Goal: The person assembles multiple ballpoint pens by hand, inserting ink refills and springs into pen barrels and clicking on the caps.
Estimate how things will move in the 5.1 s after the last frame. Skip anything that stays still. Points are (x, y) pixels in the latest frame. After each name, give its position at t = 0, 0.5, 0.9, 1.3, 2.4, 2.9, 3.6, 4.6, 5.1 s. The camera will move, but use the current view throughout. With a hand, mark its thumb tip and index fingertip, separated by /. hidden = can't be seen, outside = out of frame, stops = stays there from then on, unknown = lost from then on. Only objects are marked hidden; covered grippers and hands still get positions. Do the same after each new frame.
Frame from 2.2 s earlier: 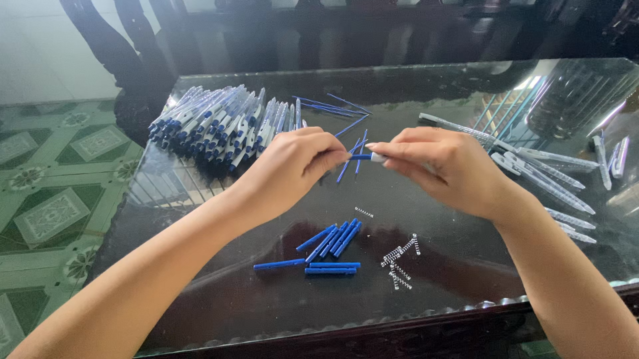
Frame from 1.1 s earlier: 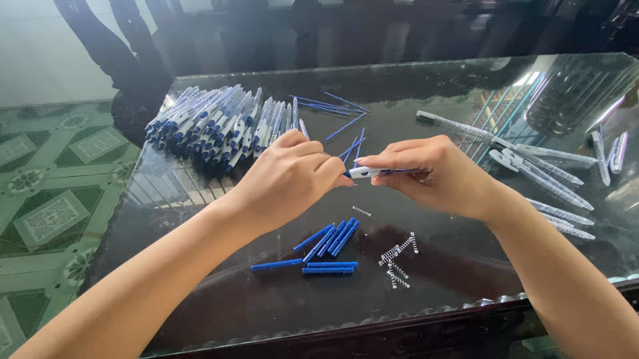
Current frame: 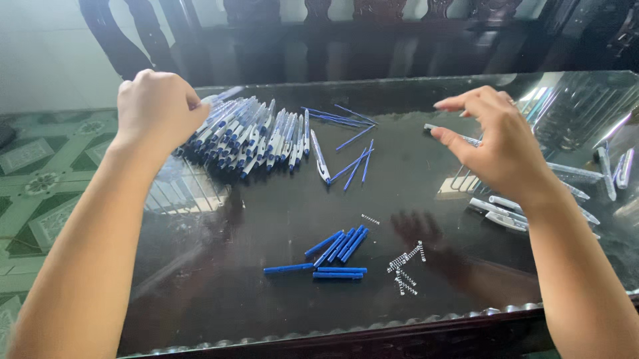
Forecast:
clear pen barrel with white clip: (499, 210) (499, 210) (499, 210) (474, 188) (396, 183) (390, 183) (391, 174) (400, 167) (402, 171)
small metal spring: (370, 219) (370, 219) (370, 219) (373, 217) (374, 189) (370, 183) hidden hidden hidden
left hand: (204, 102)/(190, 130) (221, 125)/(197, 120) (270, 129)/(254, 133) (365, 216)/(369, 210) (365, 195)/(366, 194) (367, 187)/(368, 178) (364, 185)/(365, 182) (331, 191)/(339, 184) (326, 194)/(335, 187)
right hand: (435, 133)/(437, 110) (442, 134)/(443, 139) (475, 201)/(480, 191) (433, 168)/(435, 178) (388, 175)/(384, 191) (386, 176)/(378, 191) (390, 166)/(382, 180) (396, 161)/(376, 166) (398, 172)/(387, 177)

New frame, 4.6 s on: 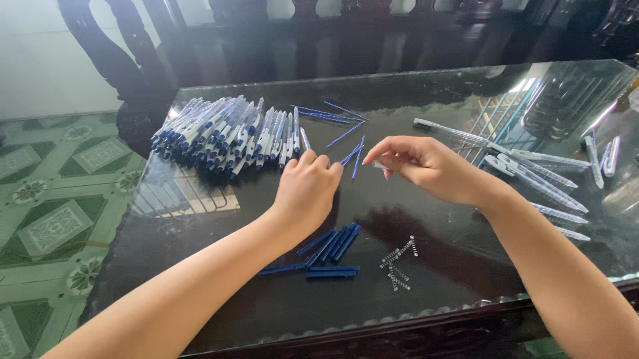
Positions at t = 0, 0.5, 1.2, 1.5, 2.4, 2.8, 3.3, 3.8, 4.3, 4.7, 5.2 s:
clear pen barrel with white clip: (383, 165) (390, 167) (395, 159) (397, 158) (396, 165) (382, 175) (388, 175) (388, 172) (389, 172) (386, 171) (380, 172)
thin blue ink refill: (350, 157) (349, 167) (355, 172) (357, 171) (353, 169) (349, 180) (360, 181) (358, 177) (359, 177) hidden hidden
blue pen plunger tube: (315, 242) (315, 242) (315, 242) (315, 242) (315, 242) (315, 242) (320, 219) (334, 182) (336, 182) (349, 174) (349, 173)
left hand: (321, 190)/(328, 182) (316, 193)/(325, 185) (308, 193)/(322, 188) (307, 195)/(322, 191) (309, 170)/(315, 180) (344, 204)/(325, 188) (309, 227)/(304, 229) (321, 190)/(312, 189) (319, 187)/(315, 189) (330, 182)/(326, 177) (345, 172)/(333, 175)
right hand: (383, 157)/(363, 163) (386, 169)/(375, 174) (402, 156)/(385, 161) (403, 155)/(388, 160) (394, 159)/(373, 165) (375, 175)/(358, 179) (387, 170)/(371, 181) (385, 170)/(368, 176) (386, 170)/(364, 176) (382, 166)/(364, 174) (374, 181)/(354, 164)

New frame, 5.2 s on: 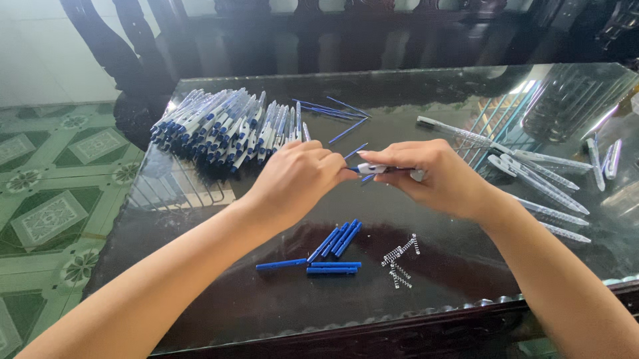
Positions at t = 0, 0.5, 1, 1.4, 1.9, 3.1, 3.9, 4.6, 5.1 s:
clear pen barrel with white clip: (384, 170) (382, 177) (258, 58) hidden hidden hidden hidden hidden hidden
clear pen barrel with white clip: (549, 212) (549, 212) (549, 212) (549, 212) (549, 212) (430, 185) (423, 199) (411, 188) (396, 180)
small metal spring: (392, 254) (392, 254) (392, 254) (392, 254) (392, 254) (382, 235) (387, 223) (379, 191) (376, 178)
left hand: (349, 169)/(336, 171) (354, 182)/(336, 180) (230, 76)/(207, 89) (201, 101)/(187, 112) (248, 106)/(206, 108) (389, 221)/(379, 221) (380, 225)/(377, 221) (370, 196)/(374, 190) (378, 185)/(365, 163)
right hand: (378, 179)/(358, 161) (374, 186)/(355, 157) (421, 137)/(427, 85) (434, 127)/(437, 94) (473, 164)/(475, 154) (413, 188)/(412, 192) (411, 203)/(419, 207) (396, 192)/(403, 192) (392, 181)/(367, 180)

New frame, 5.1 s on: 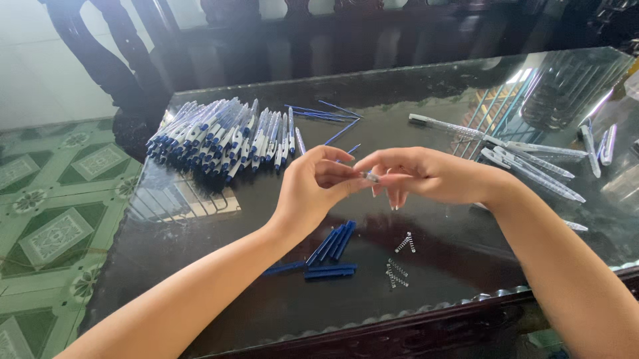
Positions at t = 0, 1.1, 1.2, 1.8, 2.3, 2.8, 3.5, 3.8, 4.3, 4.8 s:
clear pen barrel with white clip: (373, 177) (386, 159) (388, 153) (396, 137) (375, 169) (379, 172) stops
thin blue ink refill: hidden (352, 172) (355, 168) (350, 141) (346, 174) (342, 178) stops
blue pen plunger tube: (284, 268) (284, 268) (284, 268) (284, 268) (284, 268) (287, 227) (310, 186) stops
left hand: (366, 184)/(353, 162) (342, 177)/(342, 174) (343, 173)/(343, 173) (316, 149)/(313, 164) (338, 182)/(329, 180) (278, 233)/(281, 229) (298, 195)/(299, 193) stops
right hand: (379, 179)/(355, 179) (371, 171)/(379, 174) (372, 164)/(378, 167) (394, 137)/(377, 141) (372, 172)/(355, 174) (371, 173)/(358, 179) stops

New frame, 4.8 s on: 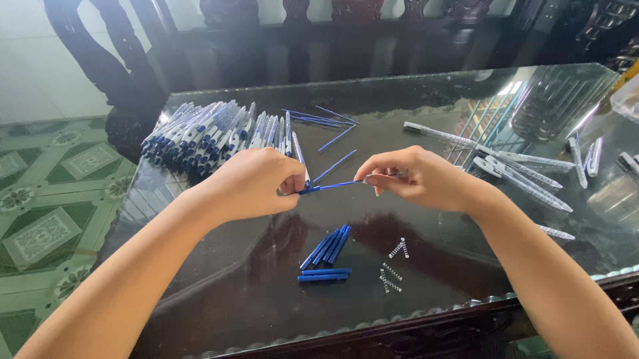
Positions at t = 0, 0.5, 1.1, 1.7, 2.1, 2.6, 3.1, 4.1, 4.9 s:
clear pen barrel with white clip: (379, 177) (379, 177) (368, 177) (360, 175) (360, 175) (357, 179) (294, 100) hidden hidden
blue pen plunger tube: (308, 190) (307, 191) (325, 182) (332, 180) (336, 178) (336, 182) hidden hidden hidden
left hand: (294, 196)/(295, 196) (295, 196)/(296, 197) (310, 188)/(311, 189) (332, 187)/(326, 187) (329, 181)/(327, 181) (335, 184)/(326, 183) (254, 130)/(253, 126) (182, 127)/(166, 139) (224, 113)/(198, 113)
right hand: (369, 180)/(357, 186) (370, 180)/(358, 186) (367, 181)/(352, 176) (357, 180)/(352, 171) (357, 179)/(350, 169) (357, 179)/(350, 171) (391, 156)/(392, 105) (421, 125)/(427, 118) (488, 187)/(494, 173)

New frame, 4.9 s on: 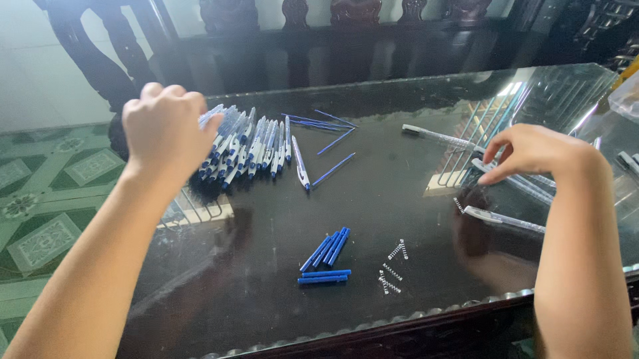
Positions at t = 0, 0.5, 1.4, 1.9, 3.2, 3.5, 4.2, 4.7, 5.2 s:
clear pen barrel with white clip: (485, 168) (485, 163) (464, 169) (425, 171) (362, 180) (351, 184) (385, 148) (396, 177) (391, 175)
thin blue ink refill: (333, 170) (333, 170) (333, 170) (333, 170) (333, 170) (333, 170) (341, 172) (352, 185) (350, 186)
small metal spring: (458, 205) (458, 205) (457, 205) (428, 196) (348, 182) hidden hidden hidden hidden
left hand: (224, 116)/(198, 116) (330, 209)/(315, 200) (343, 241)/(329, 237) (345, 228)/(339, 222) (335, 182)/(335, 184) (342, 185)/(334, 189) (323, 191)/(324, 189) (304, 200)/(316, 201) (304, 192)/(317, 194)
right hand: (481, 184)/(487, 170) (480, 174)/(487, 159) (445, 201)/(485, 165) (415, 193)/(440, 194) (358, 187)/(345, 174) (358, 193)/(331, 167) (379, 152)/(368, 145) (390, 183)/(380, 184) (381, 183)/(372, 182)

